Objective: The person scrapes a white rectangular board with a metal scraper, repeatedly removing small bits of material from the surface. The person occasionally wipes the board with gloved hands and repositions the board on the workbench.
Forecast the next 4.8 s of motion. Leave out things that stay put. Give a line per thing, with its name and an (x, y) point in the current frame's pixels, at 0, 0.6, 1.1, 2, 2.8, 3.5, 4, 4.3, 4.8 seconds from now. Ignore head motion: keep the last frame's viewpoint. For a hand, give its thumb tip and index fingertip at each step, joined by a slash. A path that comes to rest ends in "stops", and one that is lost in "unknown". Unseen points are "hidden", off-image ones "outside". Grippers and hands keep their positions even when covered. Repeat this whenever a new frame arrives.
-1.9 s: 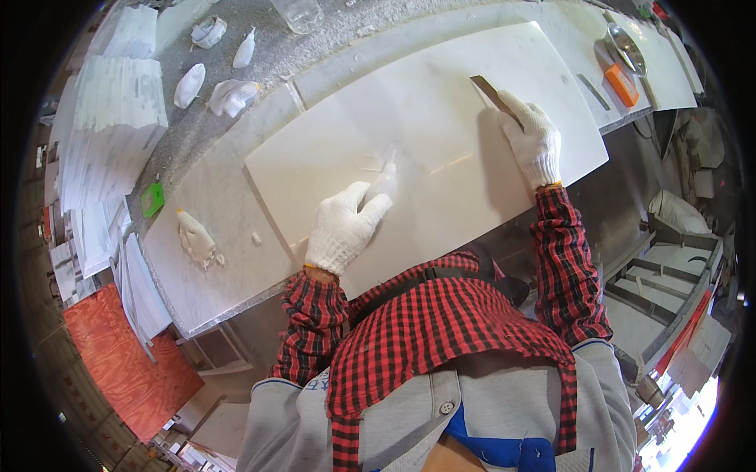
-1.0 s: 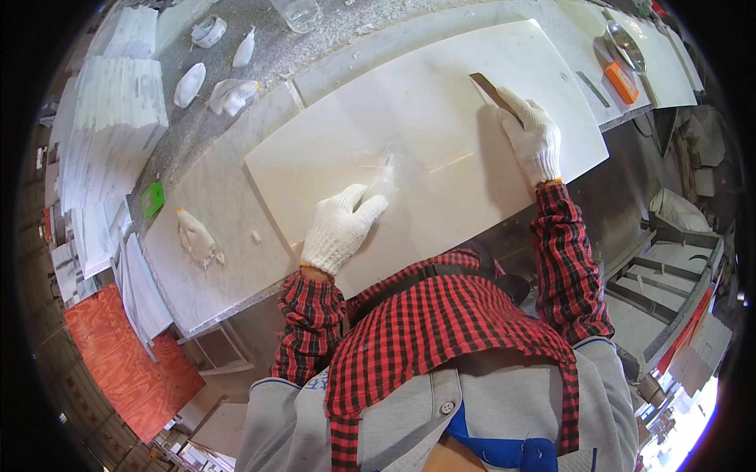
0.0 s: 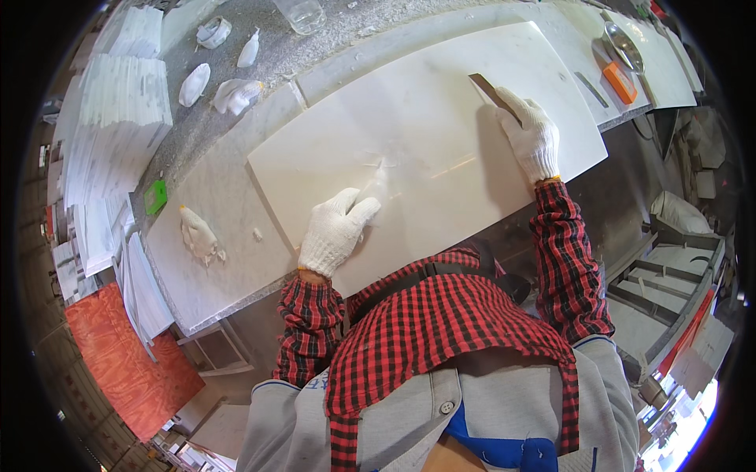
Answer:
flat metal scraper blade: (491, 96) (492, 96) (493, 96) (494, 96) (475, 98) (624, 59) (602, 52) (618, 52) (494, 109)
translucent glue squeeze bottle: (373, 190) (363, 189) (355, 191) (367, 190) (212, 222) (215, 207) stops
left hand: (372, 200)/(363, 215) (363, 198)/(358, 213) (353, 195)/(355, 203) (366, 198)/(361, 216) (221, 217)/(197, 221) (289, 246)/(264, 241) (303, 248)/(277, 244) (306, 248)/(279, 245) (329, 235)/(297, 232)
right hand: (501, 111)/(501, 91) (501, 110)/(501, 90) (501, 110)/(502, 89) (501, 110)/(502, 90) (488, 118)/(489, 101) (632, 69)/(628, 59) (610, 64)/(605, 58) (627, 63)/(619, 53) (516, 113)/(503, 104)

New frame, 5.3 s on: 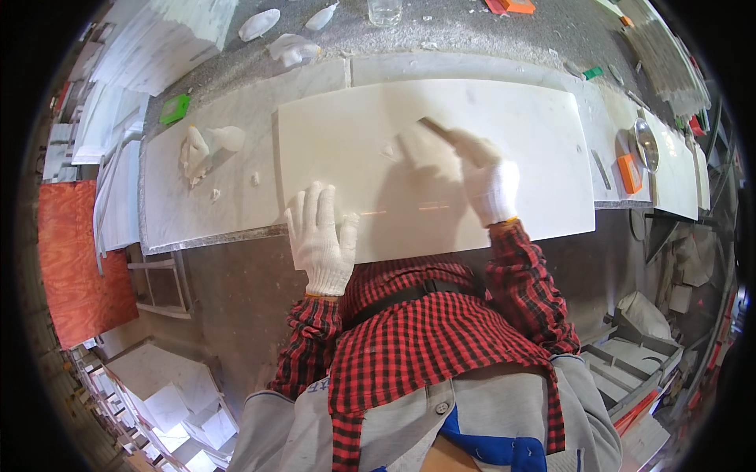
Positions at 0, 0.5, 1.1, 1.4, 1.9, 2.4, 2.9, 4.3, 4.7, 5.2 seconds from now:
flat metal scraper blade: (439, 131) (528, 163) (528, 163) (528, 162) (526, 163) (525, 163) (523, 162) (524, 163) (416, 122) (333, 86)
left hand: (350, 215)/(330, 188) (370, 199)/(365, 162) (395, 192)/(394, 150) unknown
right hand: (467, 152)/(456, 132) (539, 182)/(542, 169) (537, 184)/(539, 172) (537, 185)/(540, 172) (535, 183)/(539, 171) (536, 183)/(538, 171) (534, 184)/(536, 171) (535, 183)/(537, 170) (450, 170)/(446, 154) (358, 100)/(348, 84)

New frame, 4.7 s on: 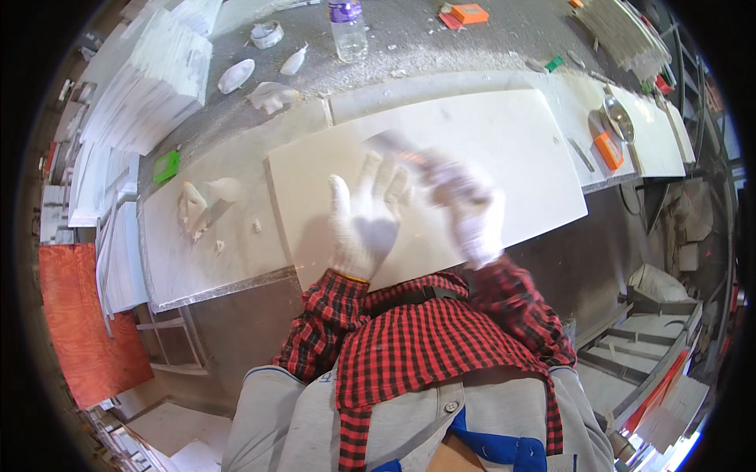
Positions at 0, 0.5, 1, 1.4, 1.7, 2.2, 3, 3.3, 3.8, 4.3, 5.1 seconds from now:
flat metal scraper blade: (396, 149) (313, 128) (352, 102) (347, 102) (436, 104) (523, 165) (513, 165) (512, 165) (504, 162) (483, 168) (414, 234)
left hand: (334, 175)/(377, 156) (293, 233)/(339, 201) (298, 233)/(361, 198) (303, 206)/(362, 173) (343, 204)/(315, 167) (379, 177)/(371, 145) (401, 131)/(390, 108) (391, 137)/(386, 100) (351, 133)/(341, 119) (422, 212)/(426, 186) (419, 234)/(410, 208)
right hand: (436, 187)/(429, 173) (339, 138)/(327, 124) (379, 123)/(367, 109) (372, 130)/(362, 117) (455, 121)/(452, 107) (532, 185)/(534, 173) (526, 184)/(526, 172) (524, 184)/(524, 171) (513, 182)/(513, 168) (500, 185)/(498, 171) (429, 246)/(420, 225)

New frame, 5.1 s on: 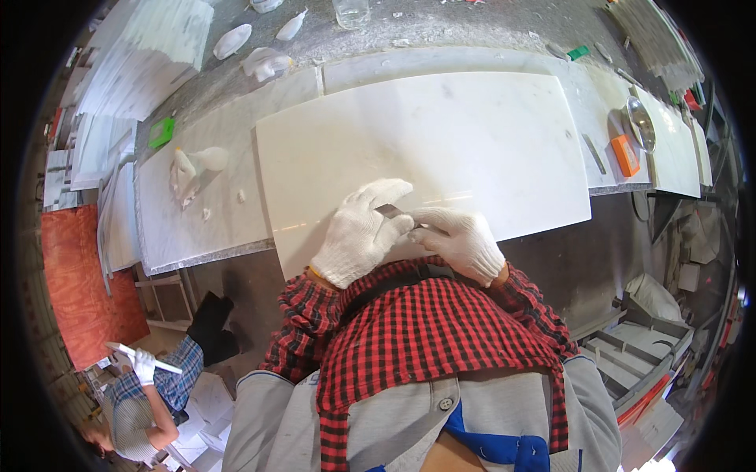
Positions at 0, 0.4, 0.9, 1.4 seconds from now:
flat metal scraper blade: (399, 216) (483, 154) (431, 148) (409, 144)
left hand: (404, 217)/(399, 188) (438, 169)/(427, 129) (301, 172)/(293, 154) (293, 193)/(274, 167)
right hand: (414, 230)/(407, 207) (484, 177)/(483, 169) (436, 163)/(435, 142) (421, 163)/(418, 140)

